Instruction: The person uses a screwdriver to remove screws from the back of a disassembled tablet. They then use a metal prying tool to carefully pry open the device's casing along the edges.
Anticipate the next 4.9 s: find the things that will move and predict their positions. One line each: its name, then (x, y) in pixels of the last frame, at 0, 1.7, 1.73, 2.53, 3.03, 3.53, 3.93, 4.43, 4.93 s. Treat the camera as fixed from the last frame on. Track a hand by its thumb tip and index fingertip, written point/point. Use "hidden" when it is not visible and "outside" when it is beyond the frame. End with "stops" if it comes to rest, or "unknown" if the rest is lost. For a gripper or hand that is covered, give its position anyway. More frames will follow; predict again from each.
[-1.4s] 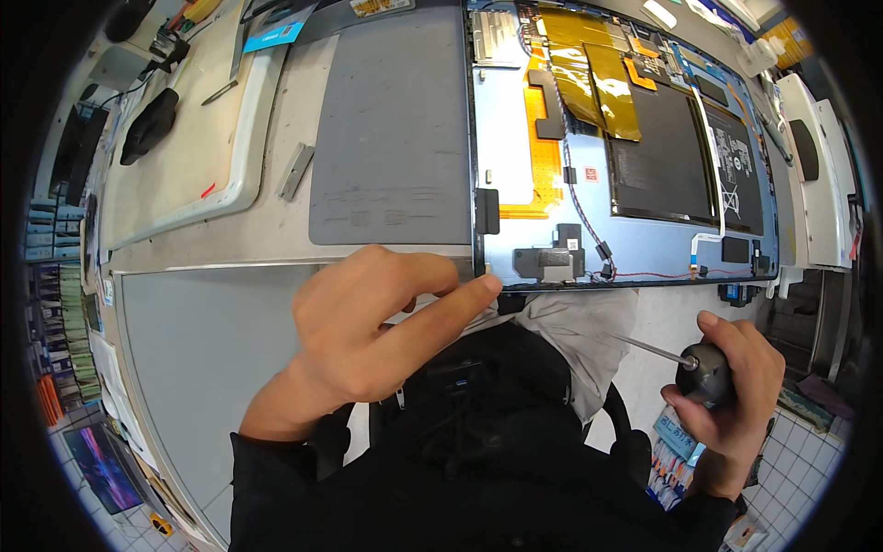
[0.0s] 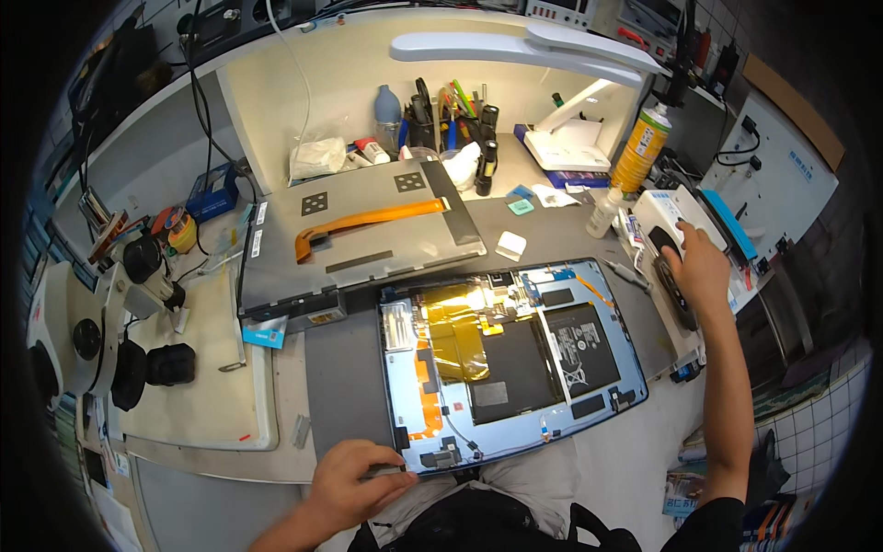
silver wide-blade scraper knife: hidden (511, 171) (508, 177) (533, 103) hidden hidden hidden hidden hidden
silver narrow-blade prying knife: hidden hidden hidden hidden hidden (488, 113) (516, 101) (529, 170) (531, 248)
left hand: (415, 485)/(413, 481) (340, 447)/(324, 422) (344, 439)/(327, 407) (387, 454)/(375, 459) (375, 471)/(367, 486) (370, 462)/(366, 472) (383, 445)/(375, 456) (377, 443)/(370, 458) (364, 433)/(359, 448)
right hand: (664, 253)/(679, 227) (568, 111)/(555, 121) (571, 120)/(557, 130) (555, 99)/(555, 100) (502, 107)/(499, 108) (526, 72)/(528, 67) (568, 75)/(562, 75) (567, 133)/(550, 126) (578, 196)/(548, 175)

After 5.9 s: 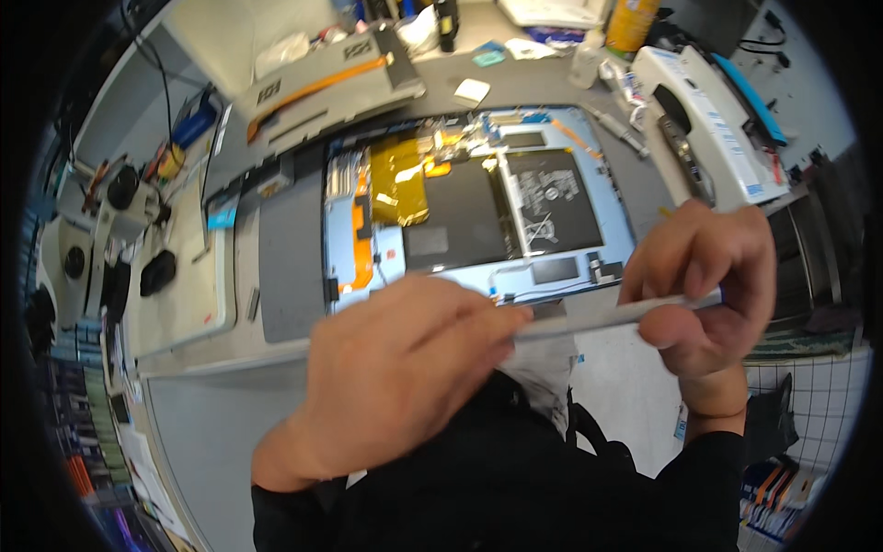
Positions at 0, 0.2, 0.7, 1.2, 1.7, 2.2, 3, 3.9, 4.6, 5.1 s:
silver narrow-blade prying knife: (607, 316) (521, 297) (590, 317) (576, 316) (567, 319) (560, 321) (547, 323) (517, 327) (494, 329) (518, 330)
left hand: (484, 353)/(509, 314) (465, 326)/(486, 287) (414, 356)/(324, 259) (405, 350)/(314, 259) (409, 354)/(315, 267) (411, 359)/(315, 265) (415, 357)/(324, 268) (416, 366)/(343, 261) (444, 358)/(343, 252) (442, 358)/(339, 252)
right hand: (626, 368)/(692, 276) (582, 317)/(578, 288) (617, 337)/(604, 321) (610, 339)/(582, 306) (603, 344)/(573, 313) (601, 344)/(570, 317) (590, 338)/(553, 313) (565, 334)/(524, 315) (546, 336)/(494, 319) (569, 342)/(520, 318)

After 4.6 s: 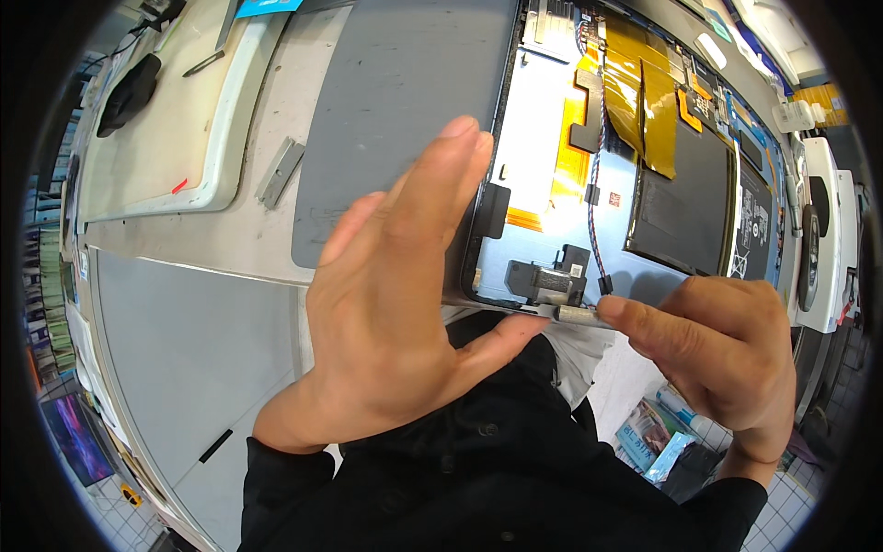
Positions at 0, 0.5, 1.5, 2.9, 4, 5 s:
silver narrow-blade prying knife: (600, 319) (623, 330) (611, 337) (590, 437) (609, 370) (525, 230)
thin black adhesive strip: (539, 311) (539, 311) (551, 311) hidden (365, 337) (374, 317)
left hand: (513, 318)/(466, 137) (508, 315)/(459, 135) (508, 312)/(457, 135) (496, 438)/(503, 426) (412, 367)/(347, 345) (455, 309)/(426, 296)
right hand: (645, 350)/(618, 315) (663, 366)/(642, 326) (652, 376)/(632, 338) (615, 444)/(621, 434) (613, 347)/(621, 328) (581, 239)/(605, 213)

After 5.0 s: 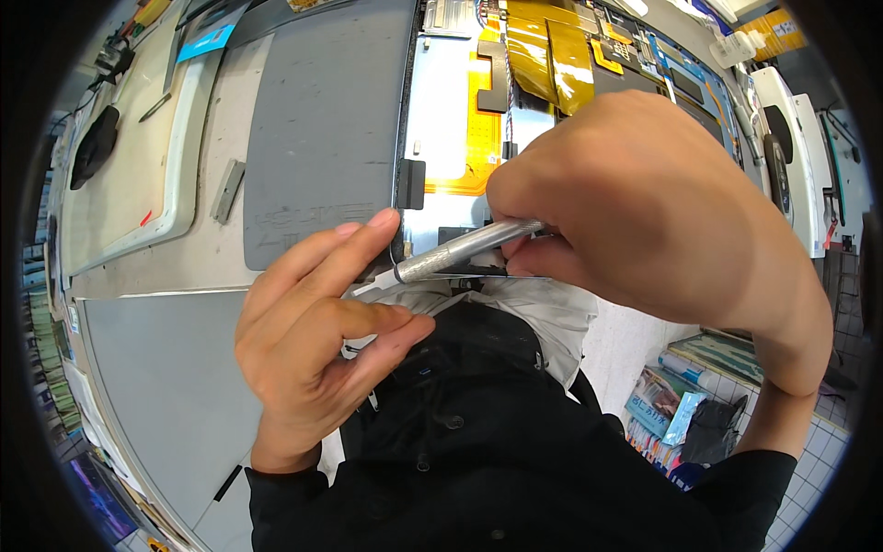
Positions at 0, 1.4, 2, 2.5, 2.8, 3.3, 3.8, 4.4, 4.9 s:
silver narrow-blade prying knife: (472, 244) (606, 461) (570, 459) (621, 442) (638, 425) (673, 419) (628, 345) (612, 329) (615, 331)
left hand: (423, 331)/(389, 325) (533, 448)/(548, 418) (541, 424)/(551, 413) (564, 334)/(551, 339) (592, 280)/(576, 285) (569, 308)/(556, 299) (505, 409)/(456, 378) (538, 329)/(382, 207) (539, 330)/(389, 204)
right hand: (533, 243)/(551, 212) (576, 448)/(595, 427) (569, 434)/(598, 422) (614, 420)/(623, 404) (636, 414)/(641, 398) (664, 416)/(674, 389) (666, 372)/(659, 355) (639, 360)/(635, 318) (640, 361)/(633, 320)

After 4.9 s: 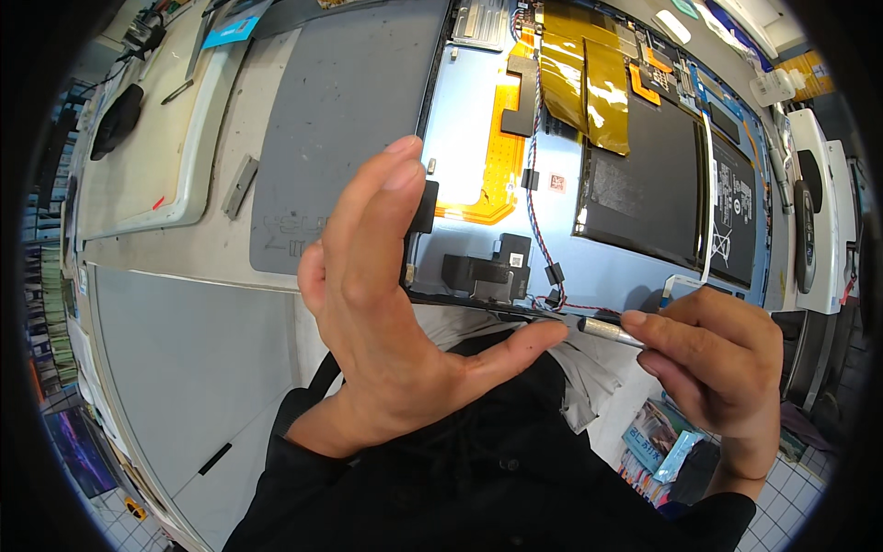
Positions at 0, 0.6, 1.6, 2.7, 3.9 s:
silver narrow-blade prying knife: (621, 334) (619, 332) (609, 330) (600, 426) (619, 388)
left hand: (544, 326)/(403, 166) (541, 325)/(407, 165) (543, 331)/(410, 165) (493, 326)/(405, 179) (460, 305)/(401, 232)
right hand: (644, 370)/(640, 324) (642, 372)/(635, 325) (637, 374)/(629, 321) (620, 383)/(611, 357) (649, 336)/(629, 322)

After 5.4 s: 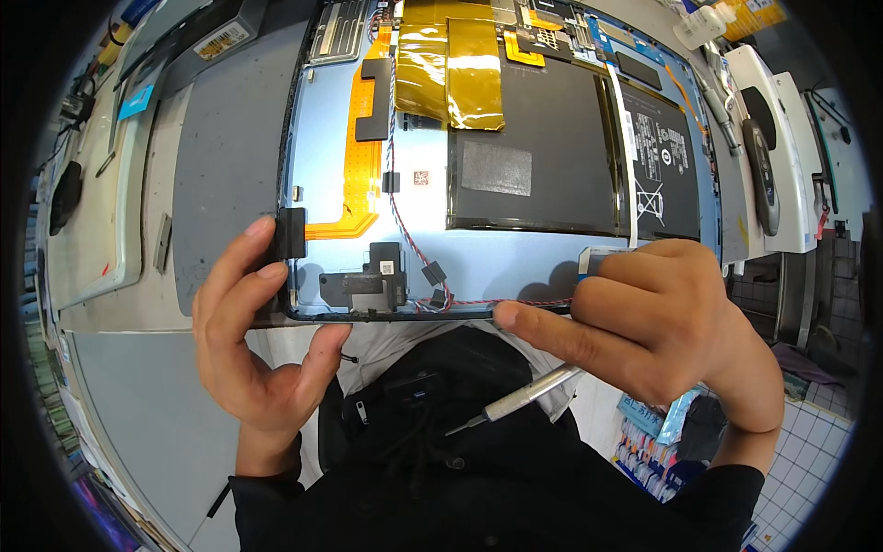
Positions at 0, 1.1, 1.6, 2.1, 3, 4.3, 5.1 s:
silver narrow-blade prying knife: (535, 389) (613, 380) (479, 392) (449, 393) (463, 370) (432, 373) (408, 352)
left hand: (354, 318)/(277, 267) (356, 319)/(279, 260) (352, 328)/(283, 261) (359, 332)/(274, 262) (356, 339)/(274, 268) (355, 353)/(264, 283) (378, 351)/(256, 254)
right hand: (564, 326)/(524, 316) (639, 338)/(601, 311) (521, 325)/(454, 312) (494, 328)/(417, 317) (500, 295)/(424, 312) (487, 304)/(399, 313) (470, 278)/(378, 286)

